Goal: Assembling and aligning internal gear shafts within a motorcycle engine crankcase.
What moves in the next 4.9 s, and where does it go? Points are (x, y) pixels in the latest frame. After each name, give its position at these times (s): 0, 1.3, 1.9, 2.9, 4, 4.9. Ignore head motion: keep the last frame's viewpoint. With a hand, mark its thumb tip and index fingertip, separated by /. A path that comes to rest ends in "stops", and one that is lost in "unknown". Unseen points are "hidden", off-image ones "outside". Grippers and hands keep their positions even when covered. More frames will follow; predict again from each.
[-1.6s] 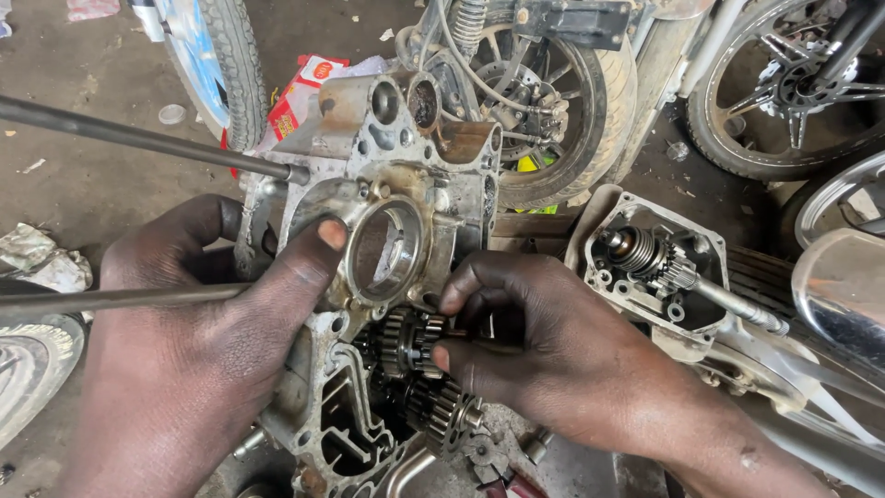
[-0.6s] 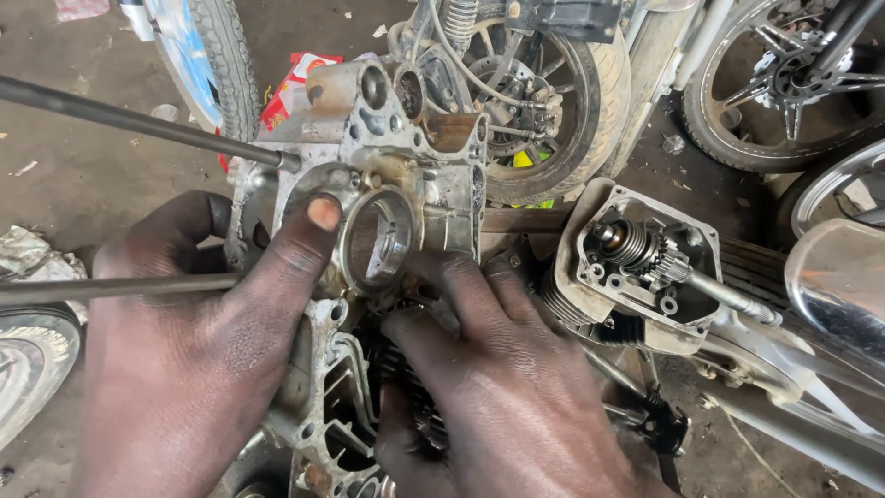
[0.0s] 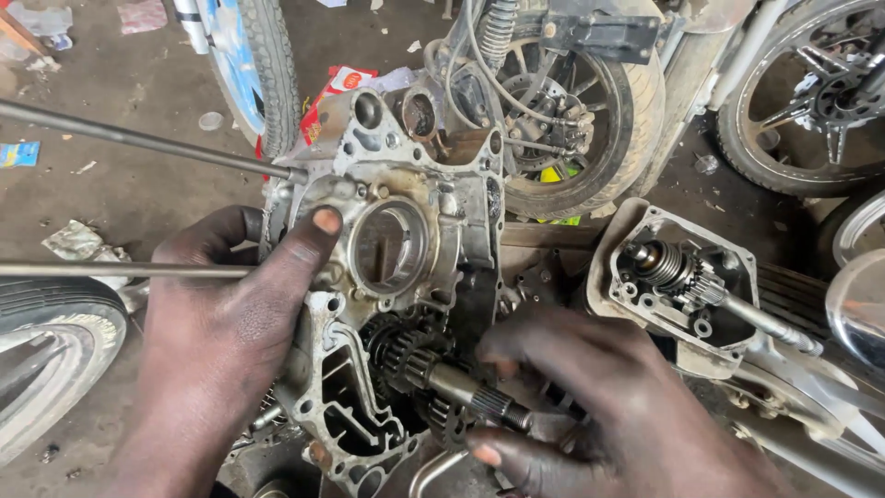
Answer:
aluminium crankcase half with long studs: (384, 284) (348, 279) (356, 280) (363, 281) (366, 280) (379, 279)
long splined shaft with small gears: (436, 373) (403, 311) (402, 315) (411, 325) (426, 324) (439, 317)
gear shaft with large end gear: (445, 415) (439, 346) (445, 350) (441, 366) (458, 362) (464, 354)
left hand: (329, 212)/(307, 276) (248, 191)/(278, 224) (244, 185)/(251, 217) (256, 179)/(282, 269) (265, 185)/(271, 188) (282, 188)/(294, 210)
right hand: (475, 445)/(480, 363) (442, 397)/(428, 304) (428, 408)/(418, 312) (457, 363)/(495, 376) (423, 384)/(418, 329) (463, 402)/(451, 290)

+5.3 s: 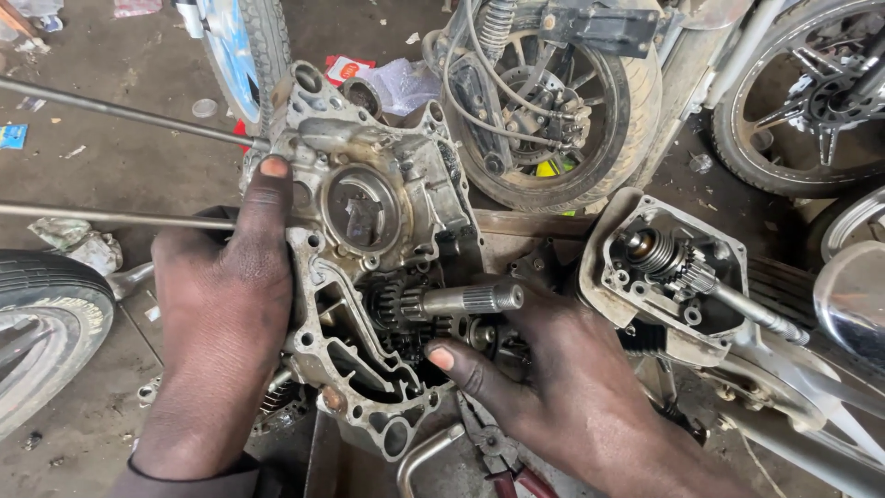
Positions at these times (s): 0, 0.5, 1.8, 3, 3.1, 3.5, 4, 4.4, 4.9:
aluminium crankcase half with long studs: (371, 260) (360, 265) (353, 273) (355, 278) (357, 276) (345, 277) (355, 275) (354, 273) (369, 281)
long splined shaft with small gears: (426, 302) (410, 297) (429, 273) (423, 272) (426, 272) (414, 277) (413, 272) (412, 269) (428, 307)
gear shaft with large end gear: (456, 335) (445, 337) (461, 306) (460, 307) (465, 309) (451, 310) (454, 309) (452, 305) (468, 345)
red-handled pliers: (498, 457) (499, 445) (533, 336) (700, 274) (742, 293) (558, 332) (539, 452) (484, 488) outside
left hand: (270, 158)/(285, 202) (253, 163)/(250, 192) (282, 232)/(279, 220) (269, 248)/(279, 240) (276, 244)/(289, 235) (257, 241)/(268, 237) (260, 234)/(275, 232) (261, 229)/(284, 228) (288, 251)/(289, 282)
right hand: (438, 354)/(431, 301) (507, 424)/(511, 389) (524, 442)/(520, 312) (597, 346)/(655, 230) (620, 369)/(691, 266) (526, 404)/(555, 276) outside outside (436, 396)/(463, 284)

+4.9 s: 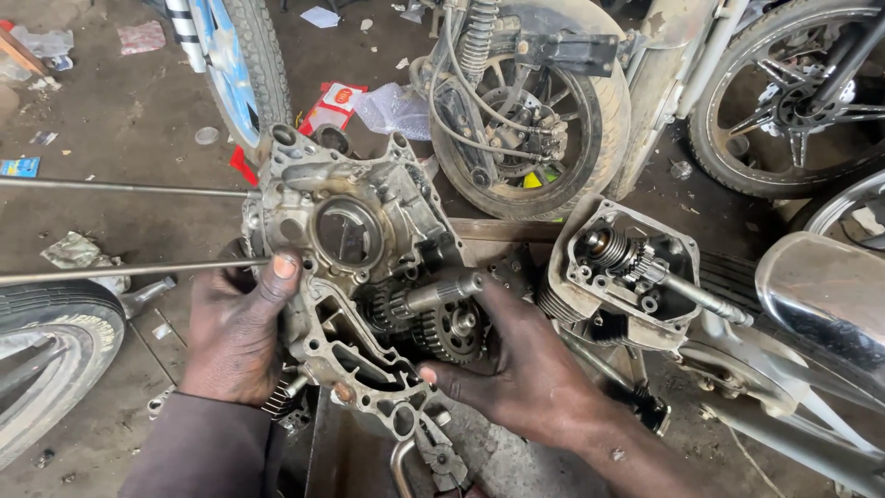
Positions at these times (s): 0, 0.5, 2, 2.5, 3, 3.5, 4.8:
long splined shaft with small gears: (412, 300) (416, 304) (413, 315) (408, 316) (415, 329) (413, 333) (387, 355)
gear shaft with large end gear: (445, 329) (444, 331) (438, 341) (441, 339) (424, 369) (435, 381) hidden
left hand: (290, 254)/(290, 283) (291, 262)/(294, 264) (286, 276)/(287, 254) (282, 273)/(282, 255) (298, 287)/(293, 251) (300, 289)/(295, 254) (292, 260)/(314, 254)
right hand: (418, 371)/(441, 279) (424, 369)/(423, 296) (432, 379)/(431, 311) (404, 367)/(423, 308) (418, 350)/(425, 316) (419, 353)/(412, 330) (403, 385)/(393, 341)

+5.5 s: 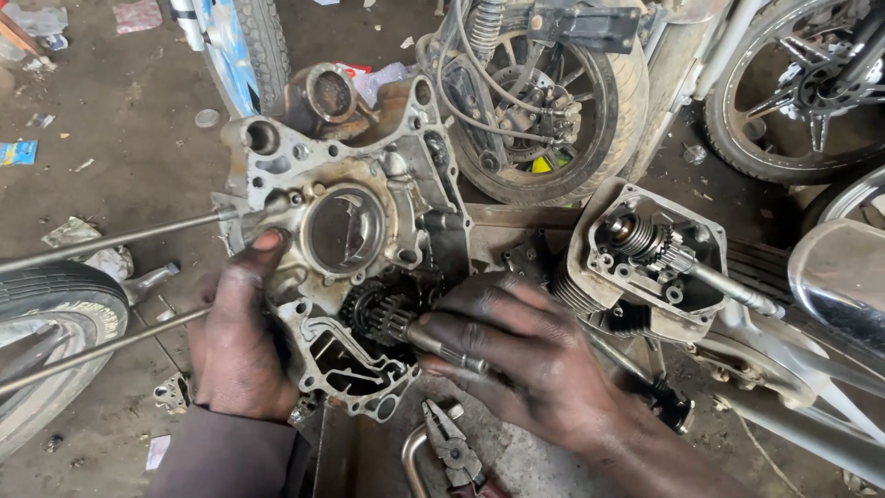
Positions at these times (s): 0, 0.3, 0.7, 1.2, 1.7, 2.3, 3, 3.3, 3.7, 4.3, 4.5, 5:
aluminium crankcase half with long studs: (359, 263) (356, 255) (374, 256) (389, 252) (376, 248) stops
long splined shaft with small gears: (409, 329) (410, 312) (426, 316) (434, 328) (430, 320) (444, 301) (441, 288) stops
gear shaft with large end gear: hidden (444, 294) (460, 294) (473, 315) (469, 310) (453, 339) (458, 327) stops
left hand: (273, 240)/(278, 215) (263, 231)/(249, 250) (324, 256)/(278, 275) (347, 262)/(345, 239) (330, 259)/(308, 242) (329, 258)/(271, 254) (337, 253)/(323, 261) (338, 247)/(320, 251) (334, 245)/(316, 246) (332, 243)/(313, 239) stops
right hand: (428, 373)/(417, 324) (438, 339)/(441, 318) (440, 329)/(461, 338) (442, 342)/(499, 401) (456, 317)/(500, 394) (461, 299)/(462, 329) (476, 229)/(494, 286) (481, 230)/(500, 278) (481, 251)/(477, 268) (493, 252)/(481, 258) (495, 250)/(489, 261) (492, 248)/(497, 264)

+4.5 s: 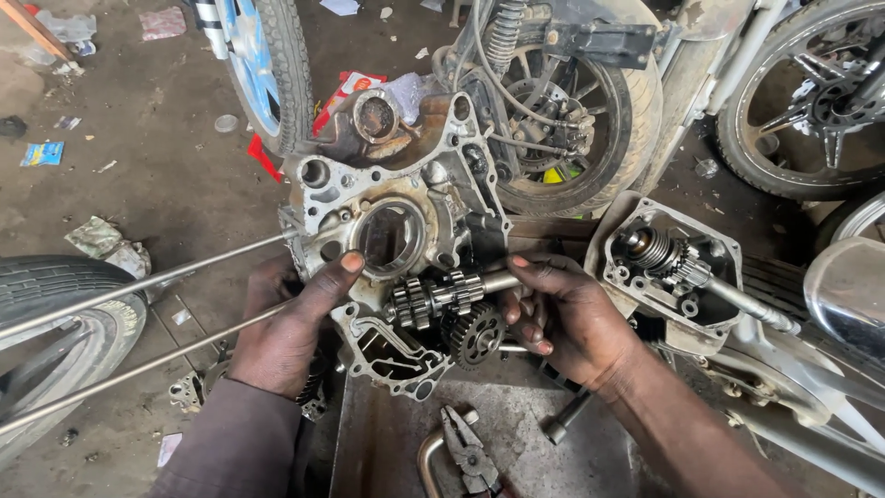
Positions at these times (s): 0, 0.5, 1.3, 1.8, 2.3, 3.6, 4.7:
aluminium crankcase half with long studs: (398, 252) (397, 254) (405, 257) (399, 257) (384, 257) (363, 248) (376, 236)
long splined shaft with small gears: (463, 290) (462, 293) (462, 307) (524, 242) (587, 239) (490, 428) (498, 448)
gear shaft with large end gear: (473, 333) (473, 334) (477, 344) (460, 331) (445, 332) (420, 325) (423, 332)
left hand: (357, 250)/(338, 245) (356, 251)/(336, 243) (355, 257)/(333, 246) (350, 257)/(330, 245) (316, 251)/(325, 243) (304, 268)/(252, 224) (327, 304)/(267, 271)
right hand: (511, 259)/(505, 270) (509, 257)/(513, 273) (512, 266)/(499, 279) (587, 254)/(546, 238) (608, 315)/(567, 272) (493, 460)/(523, 447) (402, 377)/(399, 280)

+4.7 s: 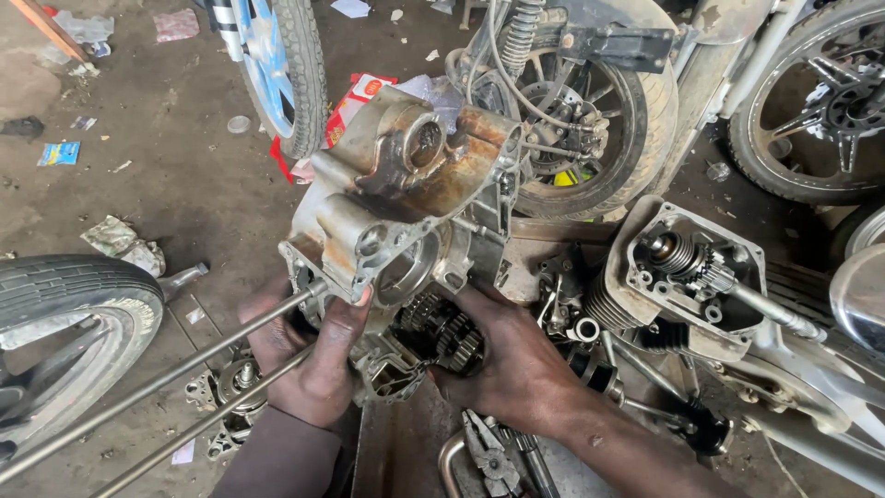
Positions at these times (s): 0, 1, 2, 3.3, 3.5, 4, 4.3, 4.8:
aluminium crankcase half with long studs: (404, 238) (436, 236) (435, 242) (431, 241) (430, 241) (423, 238) stops
gear shaft with large end gear: (448, 335) (466, 316) (459, 307) (460, 308) (459, 309) (457, 311) (462, 307) (463, 305)
left hand: (355, 305)/(296, 273) (396, 306)/(356, 340) (396, 312)/(373, 331) (395, 316)/(363, 301) (396, 305)/(364, 337) (384, 313)/(362, 298) (383, 308)/(343, 279) (382, 305)/(362, 299)
right hand: (428, 380)/(424, 282) (443, 337)/(453, 314) (419, 326)/(467, 307) (423, 324)/(473, 270) (422, 330)/(460, 285) (431, 331)/(453, 301) (429, 328)/(444, 289) (429, 324)/(445, 296)

